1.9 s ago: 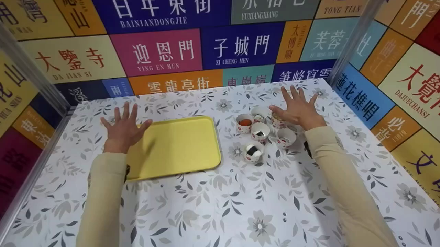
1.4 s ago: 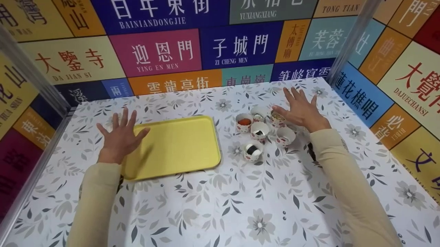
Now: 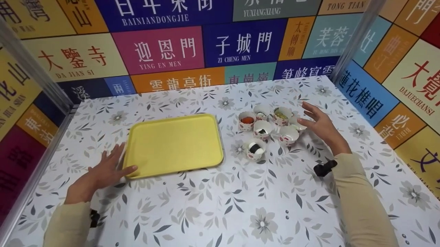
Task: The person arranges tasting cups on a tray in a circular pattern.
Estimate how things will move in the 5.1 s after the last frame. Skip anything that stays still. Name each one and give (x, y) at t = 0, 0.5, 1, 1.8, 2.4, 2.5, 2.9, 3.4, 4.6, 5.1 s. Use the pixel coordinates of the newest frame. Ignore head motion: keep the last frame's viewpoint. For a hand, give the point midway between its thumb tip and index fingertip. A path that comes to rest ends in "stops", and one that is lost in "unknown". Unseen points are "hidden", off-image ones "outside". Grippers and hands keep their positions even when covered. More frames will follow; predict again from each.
paper tasting cup with pale green food: (298, 124) (298, 124) (298, 124) (299, 124) (303, 120) (304, 119) (300, 115) (292, 111) (252, 111) (235, 115)
right hand: (304, 107) (307, 117) (303, 120) (302, 119) (306, 114) (306, 113) (301, 108) (293, 105) (254, 106) (238, 110)

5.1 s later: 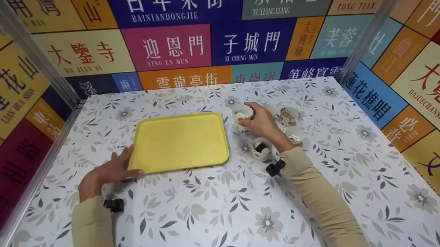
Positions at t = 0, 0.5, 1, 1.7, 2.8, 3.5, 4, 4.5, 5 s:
paper tasting cup with pale green food: (242, 113) (228, 115) (211, 117) (196, 119) (178, 118) stops
right hand: (245, 109) (230, 109) (214, 113) (200, 115) (184, 114) (183, 113) (185, 110) (196, 109) (209, 106)

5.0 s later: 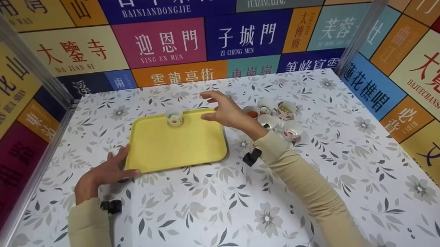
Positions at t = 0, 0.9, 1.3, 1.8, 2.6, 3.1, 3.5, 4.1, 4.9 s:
paper tasting cup with white food: (292, 131) (292, 131) (292, 131) (292, 131) (292, 131) (293, 130) (293, 130) (292, 127) (285, 124)
right hand: (205, 102) (259, 104) (278, 110) (291, 114) (295, 123) (293, 125) (292, 126) (291, 121) (287, 118)

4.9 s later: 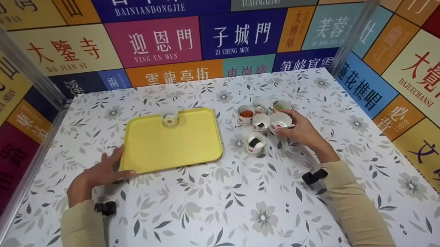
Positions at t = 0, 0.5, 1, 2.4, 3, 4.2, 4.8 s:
paper tasting cup with white food: (280, 123) (272, 120) (261, 117) (216, 120) (206, 121) (190, 120) (186, 118)
right hand: (282, 117) (274, 114) (263, 112) (219, 115) (209, 117) (194, 116) (192, 112)

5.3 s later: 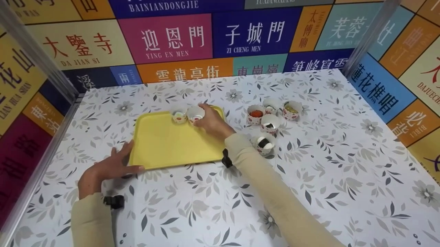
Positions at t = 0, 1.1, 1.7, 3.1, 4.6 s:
right hand: (202, 110) (206, 101) (223, 101) (268, 126) (268, 138)

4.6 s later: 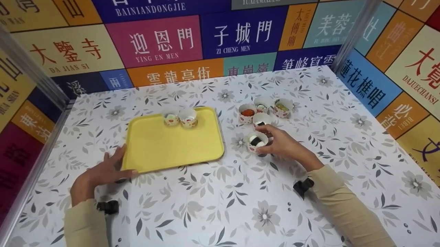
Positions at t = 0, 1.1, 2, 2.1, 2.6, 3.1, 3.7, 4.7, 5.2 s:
paper tasting cup with seaweed-wrapped rice: (257, 143) (244, 138) (223, 132) (220, 131) (209, 131) (199, 132) (194, 130) stops
right hand: (260, 136) (246, 132) (226, 127) (224, 127) (212, 127) (201, 127) (197, 127) stops

